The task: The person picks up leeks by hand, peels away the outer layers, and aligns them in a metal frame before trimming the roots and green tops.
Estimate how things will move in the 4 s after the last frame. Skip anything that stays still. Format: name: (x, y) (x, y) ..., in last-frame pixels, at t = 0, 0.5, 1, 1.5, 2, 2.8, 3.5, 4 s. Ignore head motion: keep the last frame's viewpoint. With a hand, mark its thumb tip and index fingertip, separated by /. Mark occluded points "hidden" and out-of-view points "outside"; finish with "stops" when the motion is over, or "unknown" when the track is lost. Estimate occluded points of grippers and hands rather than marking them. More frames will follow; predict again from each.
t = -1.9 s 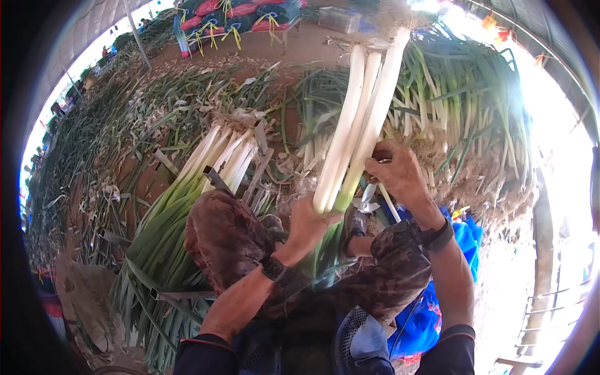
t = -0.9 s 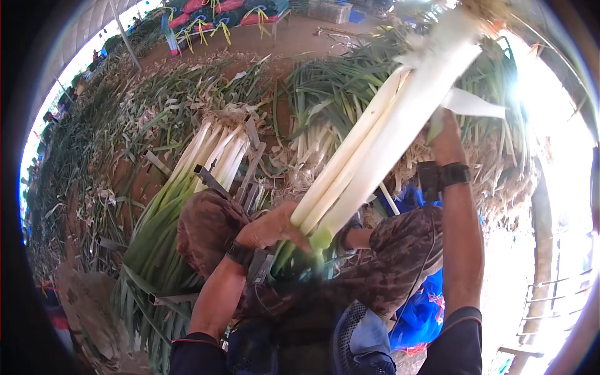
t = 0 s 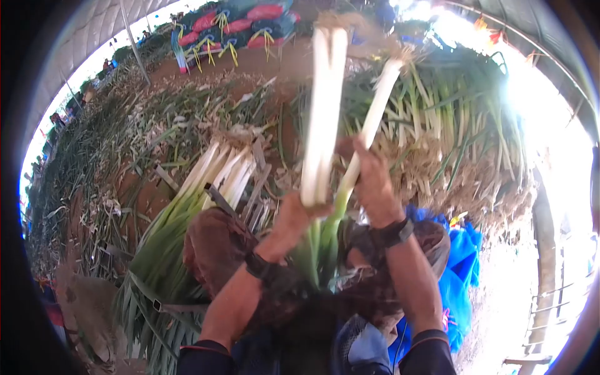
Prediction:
bunch of leeks: (328, 183) (331, 192) (274, 210) hidden (91, 248) (165, 195) (163, 188) (168, 192)
left hand: (329, 210)/(327, 197) (341, 224)/(338, 200) (329, 202)/(317, 182) unknown
right hand: (363, 136)/(347, 139) (343, 148)/(334, 146) (325, 79)/(302, 67) (65, 216)/(81, 208) (136, 301)/(145, 300) (168, 214)/(177, 202) (175, 205)/(178, 188) (174, 202)/(178, 184)

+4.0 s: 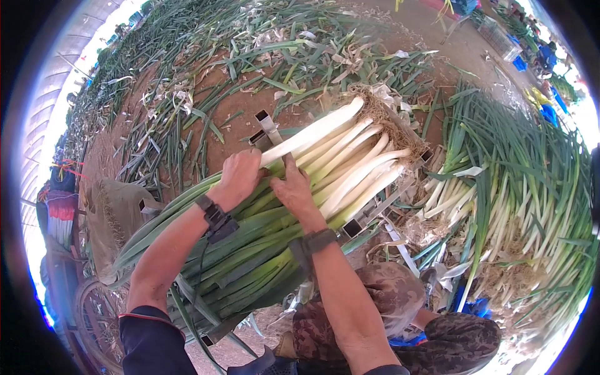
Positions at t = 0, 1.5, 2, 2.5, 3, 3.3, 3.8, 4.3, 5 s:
bunch of leeks: (267, 157) (224, 188) hidden hidden hidden hidden hidden hidden hidden
thin leek: (481, 239) (481, 239) (481, 239) (460, 260) (450, 216) (421, 193) (414, 180) (414, 190) (411, 189)
left hand: (265, 171)/(257, 160) (111, 225)/(111, 211) (458, 361)/(467, 344) (430, 292)/(431, 287) (430, 302)/(429, 295) (414, 259)/(409, 259) (414, 255)/(404, 247) (425, 268)/(420, 250) (421, 279)/(420, 266)
right hand: (272, 180)/(288, 149) (460, 244)/(453, 238) (442, 275)/(448, 267) (451, 296)/(456, 289) (426, 275)/(424, 267) (461, 232)/(470, 228) (455, 205)/(475, 203) (494, 212)/(492, 214) (424, 196)/(429, 200)

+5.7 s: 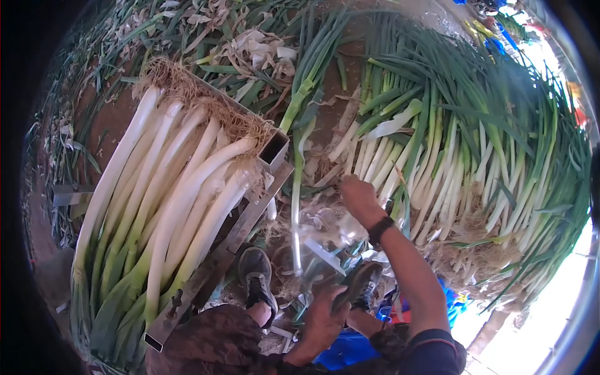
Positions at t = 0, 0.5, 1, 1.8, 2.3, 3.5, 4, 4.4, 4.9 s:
bunch of leeks: hidden hidden (365, 158) (361, 180) (331, 210) (342, 210) (341, 208) (339, 208) (345, 213)
left hand: (348, 304)/(342, 287) (348, 306)/(344, 290) (345, 308)/(342, 293) (304, 288)/(307, 273) (338, 307)/(328, 288) (350, 305)/(338, 288) (358, 303)/(350, 294) (355, 304)/(347, 293) (354, 311)/(346, 297)
right hand: (347, 196)/(347, 189) (354, 175)/(374, 168) (346, 183)/(371, 172) (342, 283)/(343, 272) (395, 233)/(392, 221) (377, 248)/(371, 245) (432, 229)/(441, 217) (426, 209)/(442, 200) (429, 209)/(437, 204)

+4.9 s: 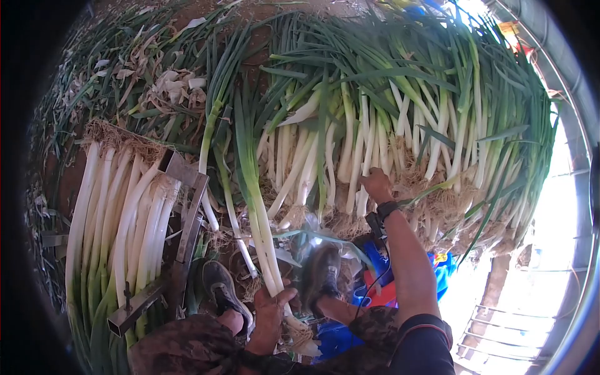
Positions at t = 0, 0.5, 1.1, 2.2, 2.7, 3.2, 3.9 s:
bunch of leeks: (257, 202) (293, 217) (284, 202) (275, 275) (267, 315) (268, 316) outside
left hand: (294, 291)/(287, 281) (311, 302)/(304, 286) (294, 296)/(295, 289) (287, 324)/(292, 319) (282, 369)/(283, 361) (274, 358)/(272, 350) outside
right hand: (360, 179)/(370, 172) (318, 293)/(314, 281) (364, 152)/(367, 147) (292, 339)/(296, 334) (289, 349)/(276, 328) outside outside

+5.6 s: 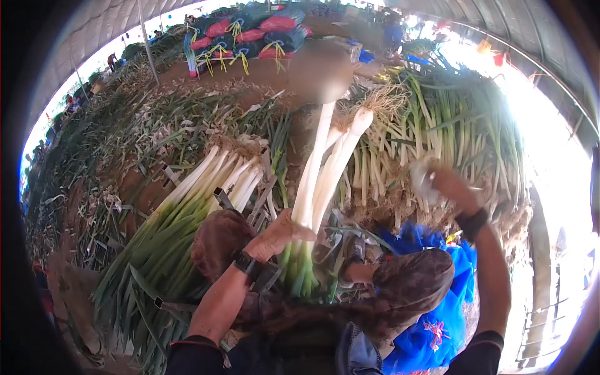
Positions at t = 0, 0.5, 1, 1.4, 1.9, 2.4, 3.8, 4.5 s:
bunch of leeks: (305, 225) (332, 218) (336, 230) (334, 235) (343, 216) (292, 85) (182, 195) (198, 195)
left hand: (316, 236)/(322, 221) (340, 237)/(342, 222) (333, 236)/(338, 220) (306, 211)/(318, 193) (366, 233)/(345, 174) (300, 104)/(291, 58) (182, 205)/(178, 190) (186, 216)/(188, 194)
right hand: (443, 182)/(433, 169) (361, 158)/(342, 150) (350, 178)/(343, 174) (378, 163)/(371, 142) (348, 146)/(336, 131) unknown

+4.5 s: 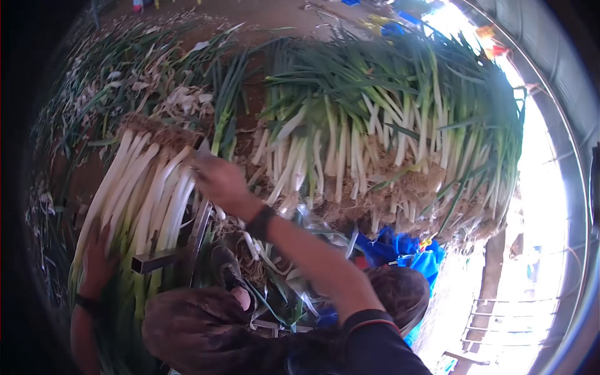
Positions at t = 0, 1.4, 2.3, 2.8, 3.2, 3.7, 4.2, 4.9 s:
bunch of leeks: hidden hidden (304, 150) (291, 163) (269, 154) (283, 156) (284, 160) (324, 166)
left hand: (112, 259)/(104, 226) (315, 289)/(315, 277) (319, 220)/(317, 222) (304, 213)/(306, 217) (287, 213)/(286, 209) (302, 217)/(296, 207) (303, 220)/(298, 210) (328, 220)/(326, 209)
right hand: (198, 176)/(195, 166) (411, 147)/(414, 134) (328, 195)/(331, 197) (316, 242)/(317, 237) (370, 263)/(362, 268) (393, 146)/(398, 147) (384, 141)/(386, 139) (331, 249)/(331, 227)

